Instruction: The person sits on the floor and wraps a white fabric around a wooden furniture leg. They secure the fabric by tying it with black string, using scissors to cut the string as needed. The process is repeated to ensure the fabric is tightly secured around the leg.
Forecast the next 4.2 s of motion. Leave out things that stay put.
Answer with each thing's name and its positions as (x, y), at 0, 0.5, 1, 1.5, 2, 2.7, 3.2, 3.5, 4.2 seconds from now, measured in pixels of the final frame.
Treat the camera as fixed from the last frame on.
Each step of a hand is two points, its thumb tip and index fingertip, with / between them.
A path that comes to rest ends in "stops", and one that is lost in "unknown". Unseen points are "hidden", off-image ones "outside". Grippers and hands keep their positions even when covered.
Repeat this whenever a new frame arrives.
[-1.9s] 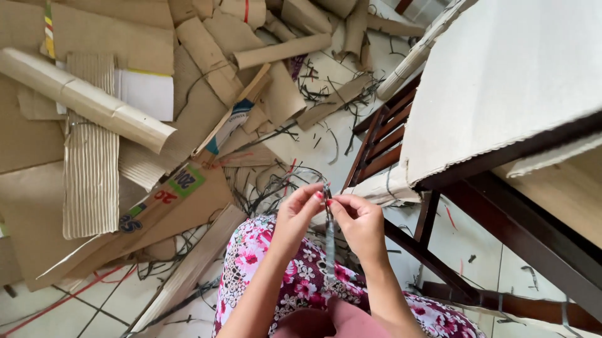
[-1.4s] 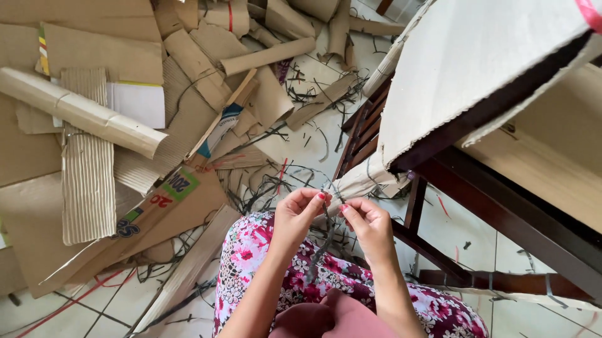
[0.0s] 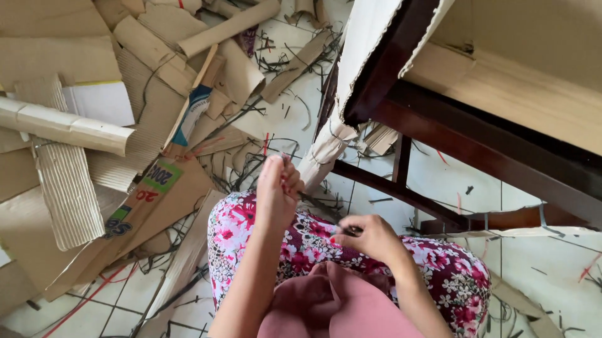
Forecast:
black string: (310, 201) (297, 177) (340, 180) (350, 196) (323, 203) (322, 185) (318, 191) (318, 194) (324, 203)
left hand: (285, 157)/(282, 167) (289, 151)/(296, 160) (350, 179)/(351, 182) (355, 198)/(360, 200) (296, 185)/(302, 182) (293, 158)/(297, 164) (295, 162)/(296, 164) (296, 164)/(298, 162) (275, 200)/(266, 194)
right hand: (329, 239)/(338, 231) (348, 206)/(348, 198) (341, 182)/(341, 177) (354, 189)/(349, 184) (349, 215)/(348, 216) (351, 188)/(351, 188) (344, 186)/(345, 190) (345, 204)/(352, 207) (360, 204)/(359, 205)

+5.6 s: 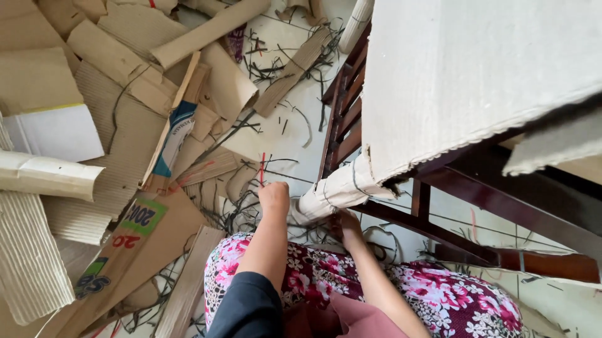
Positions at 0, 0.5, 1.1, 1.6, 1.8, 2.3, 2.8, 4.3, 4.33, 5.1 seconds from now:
black string: (306, 214) (312, 226) (329, 233) (328, 228) (324, 223) (321, 224) (318, 221) (319, 223) (319, 224) (304, 211)
left hand: (280, 195)/(283, 194) (288, 212)/(287, 214) (329, 244)/(327, 249) (321, 227)/(327, 225) (319, 224)/(323, 221) (324, 231)/(321, 219) (321, 226)/(313, 211) (321, 224)/(316, 222) (320, 227)/(316, 223) (288, 186)/(295, 189)
right hand: (336, 209)/(330, 213) (337, 225)/(335, 220) (330, 243)/(331, 239) (330, 248)/(333, 239) (326, 241)/(328, 237) (327, 241)/(330, 240) (321, 219)/(332, 217) (321, 229)/(318, 227) (320, 230)/(318, 228) (309, 234)/(309, 238)

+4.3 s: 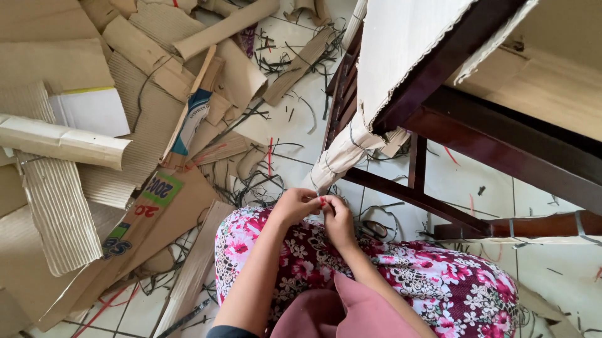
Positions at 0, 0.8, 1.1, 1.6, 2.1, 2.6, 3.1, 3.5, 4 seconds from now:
black string: (320, 196) (307, 190) (318, 186) (319, 187) (325, 191) (328, 198) (329, 196) (323, 191) (323, 188)
left hand: (321, 197)/(317, 196) (292, 169)/(299, 173) (289, 165)/(297, 167) (310, 185)/(305, 185) (327, 193)/(318, 190) (327, 192)/(322, 196) (326, 192)/(323, 195) (322, 193)/(315, 182) (320, 191)/(313, 184)
right hand: (321, 202)/(319, 201) (311, 207)/(311, 211) (336, 202)/(334, 204) (325, 201)/(325, 203) (332, 206)/(327, 208) (344, 204)/(339, 210) (327, 208)/(332, 195) (331, 206)/(330, 205) (324, 196)/(322, 195)

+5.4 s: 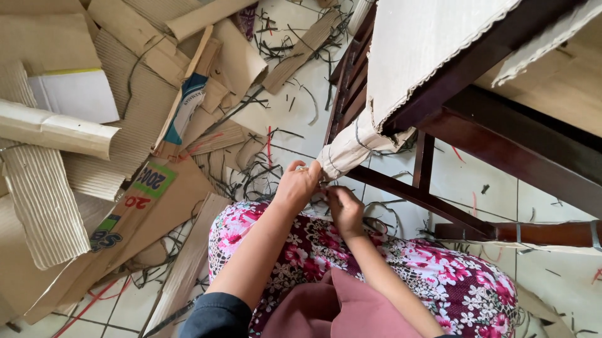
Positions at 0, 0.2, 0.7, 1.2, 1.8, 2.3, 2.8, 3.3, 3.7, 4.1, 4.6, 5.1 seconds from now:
black string: (323, 184) (322, 183) (318, 183) (319, 180) (331, 201) (314, 196) (313, 188) (311, 187) (306, 187) (297, 186) stops
black-handled scissors: (374, 225) (374, 225) (374, 225) (374, 225) (374, 225) (366, 219) (373, 235) (341, 214) (346, 230) (334, 217) hidden hidden
long plain folded cardboard strip: (189, 263) (189, 263) (189, 263) (189, 263) (189, 263) (189, 263) (189, 263) (189, 263) (189, 263) (189, 263) (189, 263) (177, 273)
left hand: (321, 182)/(314, 178) (321, 183)/(314, 179) (317, 191)/(304, 174) (300, 171)/(302, 173) (328, 201)/(326, 198) (312, 198)/(315, 206) (310, 200)/(313, 193) (308, 200)/(314, 197) (301, 200)/(304, 193) (287, 199)/(278, 193) (212, 236)/(211, 216) (201, 267)/(187, 242)
right hand: (329, 193)/(324, 194) (323, 188)/(325, 190) (316, 197)/(314, 197) (347, 190)/(348, 188) (344, 204)/(341, 204) (365, 237)/(371, 223) (375, 248)/(372, 237) (351, 227)/(346, 230) (342, 236)/(345, 237) (342, 228)/(340, 225) (270, 255)/(272, 224) (245, 242)/(238, 218)

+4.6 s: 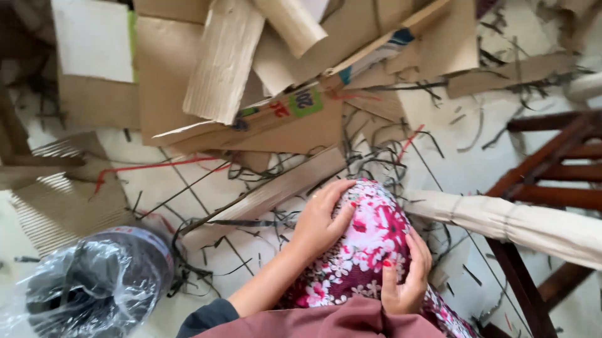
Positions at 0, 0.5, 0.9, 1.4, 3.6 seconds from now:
long plain folded cardboard strip: (265, 199) (264, 194) (296, 173) (380, 247) (431, 305)
cardboard strip with green and red print: (271, 112) (271, 112) (271, 112) (271, 112) outside
left hand: (351, 205)/(354, 183) (284, 203)/(288, 175) (301, 196)/(312, 163) (377, 284)/(405, 254) outside
right hand: (392, 264)/(408, 237) (369, 230)/(377, 205) (370, 228)/(380, 207) (406, 249)/(428, 230) outside

